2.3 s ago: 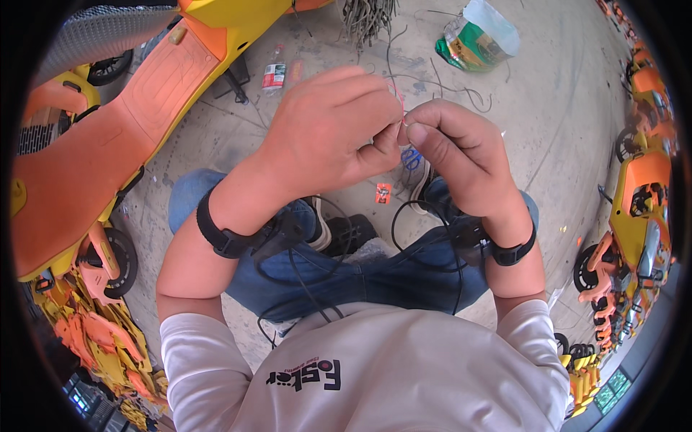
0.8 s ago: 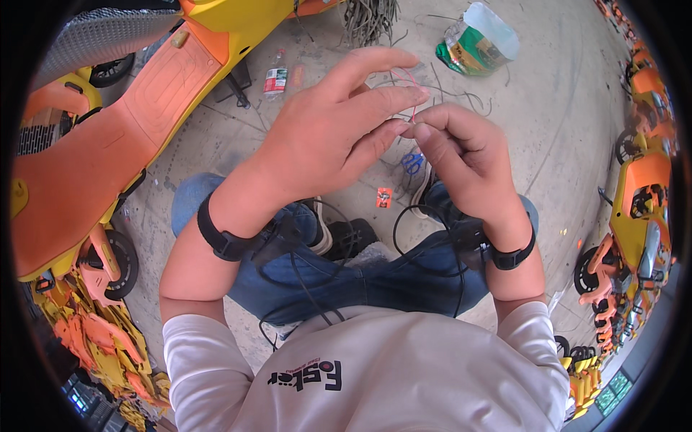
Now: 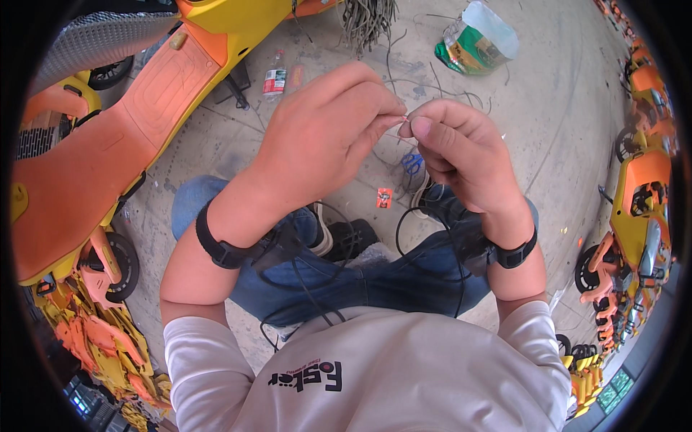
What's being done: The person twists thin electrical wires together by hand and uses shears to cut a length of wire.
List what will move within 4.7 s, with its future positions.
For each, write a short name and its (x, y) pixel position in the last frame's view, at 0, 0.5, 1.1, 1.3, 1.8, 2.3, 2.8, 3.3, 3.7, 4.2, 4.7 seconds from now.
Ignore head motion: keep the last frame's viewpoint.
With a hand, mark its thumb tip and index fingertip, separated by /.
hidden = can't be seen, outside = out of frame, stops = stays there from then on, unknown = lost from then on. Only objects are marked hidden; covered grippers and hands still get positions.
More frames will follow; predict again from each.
thin red wires with bare ends: (407, 118) (410, 112) (407, 114) (404, 117) (405, 116) (409, 111) (402, 110) (414, 99) (413, 97) (410, 104) (403, 115)
left hand: (384, 117)/(392, 107) (389, 114)/(389, 100) (391, 116)/(397, 105) (389, 116)/(393, 107) (391, 115)/(394, 108) (396, 115)/(398, 111) (392, 109)/(391, 106) (400, 112)/(404, 96) (399, 111)/(404, 99) (393, 116)/(394, 109) (390, 114)/(388, 108)
right hand: (419, 124)/(406, 134) (421, 122)/(415, 111) (416, 129)/(411, 118) (413, 131)/(409, 119) (417, 131)/(412, 119) (420, 126)/(416, 113) (413, 126)/(407, 114) (424, 110)/(414, 101) (417, 111)/(408, 114) (415, 112)/(402, 131) (422, 113)/(409, 131)

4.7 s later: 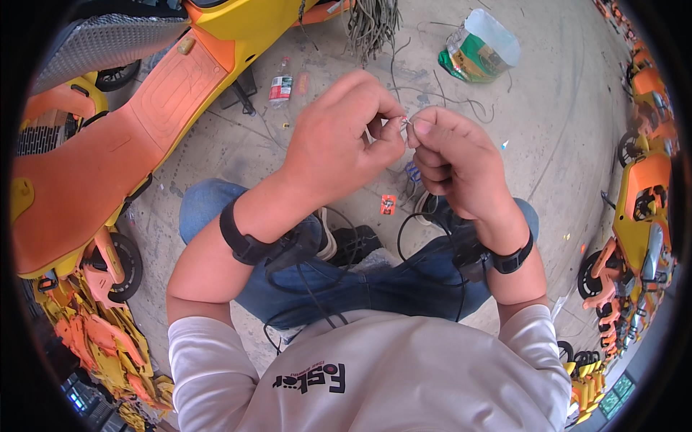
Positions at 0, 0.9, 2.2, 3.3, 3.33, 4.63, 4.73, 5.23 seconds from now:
thin red wires with bare ends: (405, 122) (404, 135) (386, 90) (413, 126) (413, 126) (413, 129) (412, 129) (408, 131)
left hand: (393, 122)/(391, 116) (396, 126)/(387, 156) (407, 109)/(410, 121) (397, 131)/(405, 117) (397, 132)/(405, 118) (397, 133)/(403, 119) (395, 132)/(402, 122) (390, 125)/(390, 124)
right hand: (424, 120)/(412, 138) (415, 147)/(404, 147) (420, 129)/(405, 138) (418, 139)/(416, 132) stops

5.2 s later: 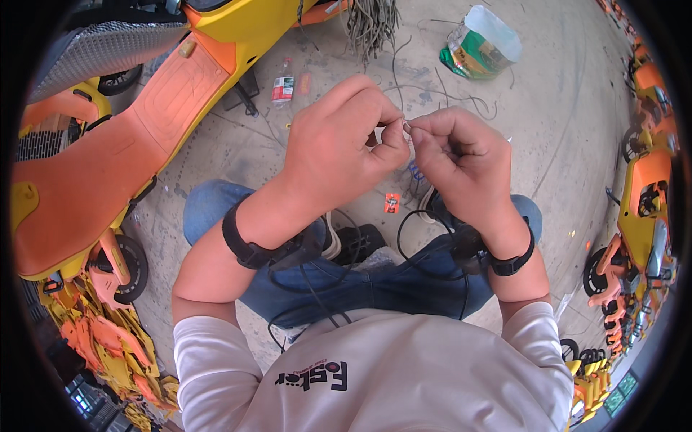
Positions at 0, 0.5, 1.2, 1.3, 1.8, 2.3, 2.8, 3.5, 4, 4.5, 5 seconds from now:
thin red wires with bare ends: (407, 129) (409, 124) (423, 110) (418, 124) (406, 108) (407, 111) (414, 112) (371, 76) (419, 122) (407, 110) (442, 103)
left hand: (389, 123)/(388, 122) (398, 134)/(382, 135) (409, 129)/(390, 129) (410, 133)/(394, 133) (342, 77)/(339, 94) (401, 116)/(409, 88) (389, 122)/(400, 105) (381, 128)/(415, 105) (398, 125)/(415, 105) (398, 119)/(414, 101) (406, 129)/(412, 114)
right hand: (417, 140)/(419, 135) (418, 147)/(418, 143) (441, 128)/(435, 121) (434, 136)/(428, 127) (436, 137)/(427, 133) (432, 124)/(417, 125) (436, 121)/(434, 115) (443, 144)/(420, 156) (437, 131)/(427, 122) (436, 127)/(426, 130) (425, 139)/(425, 131)

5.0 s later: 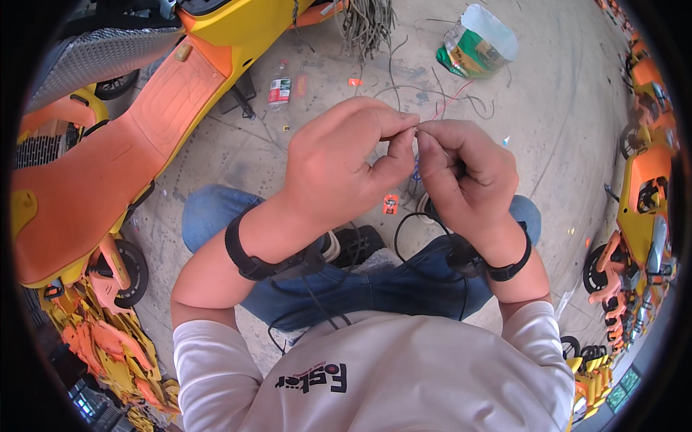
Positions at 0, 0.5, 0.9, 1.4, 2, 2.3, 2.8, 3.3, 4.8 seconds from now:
thin red wires with bare ends: (439, 106) (444, 94) (421, 80) (413, 121) (424, 89) (423, 90) (426, 88) (423, 89) (405, 104)
left hand: (403, 133)/(408, 117) (397, 123)/(404, 105) (388, 126)/(403, 113) (399, 128)/(413, 107) stops
right hand: (422, 142)/(422, 134) (431, 141)/(427, 133) (434, 125)/(420, 131) (434, 133)/(422, 130) (423, 141)/(421, 130) (421, 144)/(417, 136) (421, 147)/(419, 136) (428, 138)/(425, 123) (418, 147)/(417, 140)

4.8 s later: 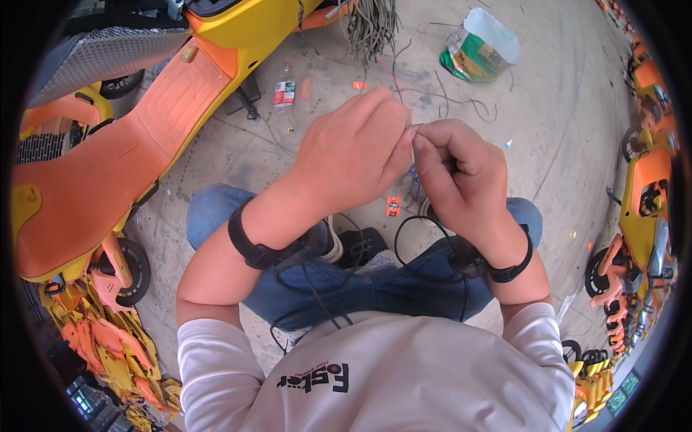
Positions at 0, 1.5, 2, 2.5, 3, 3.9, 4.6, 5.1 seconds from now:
left hand: (405, 131)/(399, 124) (410, 131)/(412, 106) (397, 117)/(402, 112) (402, 120)/(412, 109) (398, 122)/(405, 112) (401, 129)/(405, 121) stops
right hand: (420, 148)/(419, 141) (412, 119)/(402, 115) (431, 112)/(431, 102) (424, 115)/(427, 105) (419, 121)/(421, 104) (422, 121)/(426, 113) (421, 119)/(430, 117) (430, 111)/(439, 109)

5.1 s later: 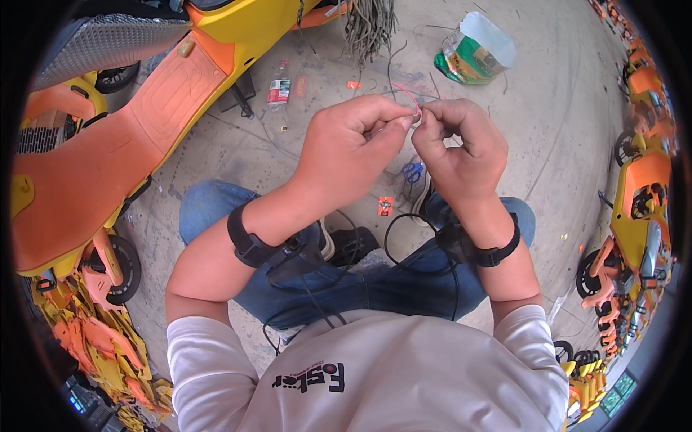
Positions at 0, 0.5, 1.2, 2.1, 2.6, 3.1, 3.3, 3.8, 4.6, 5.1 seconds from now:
thin red wires with bare ends: (408, 93) (405, 92) (405, 94) (431, 102) (426, 97) (411, 86) (406, 96) (396, 116) (410, 93) (405, 110)
left hand: (401, 126)/(406, 121) (397, 123)/(403, 119) (401, 125)/(407, 124) (399, 136)/(407, 134) (399, 125)/(408, 127) (390, 118)/(403, 129) (396, 130)/(408, 141) (374, 110)/(379, 97) (391, 125)/(401, 121) (393, 124)/(397, 121)
right hand: (427, 109)/(437, 107) (419, 121)/(422, 107) (423, 113)/(430, 110) (480, 76)/(482, 75) (453, 105)/(458, 83) (413, 127)/(414, 88) (413, 127)/(417, 83) (416, 137)/(418, 125) (438, 102)/(444, 90) (417, 118)/(414, 100)

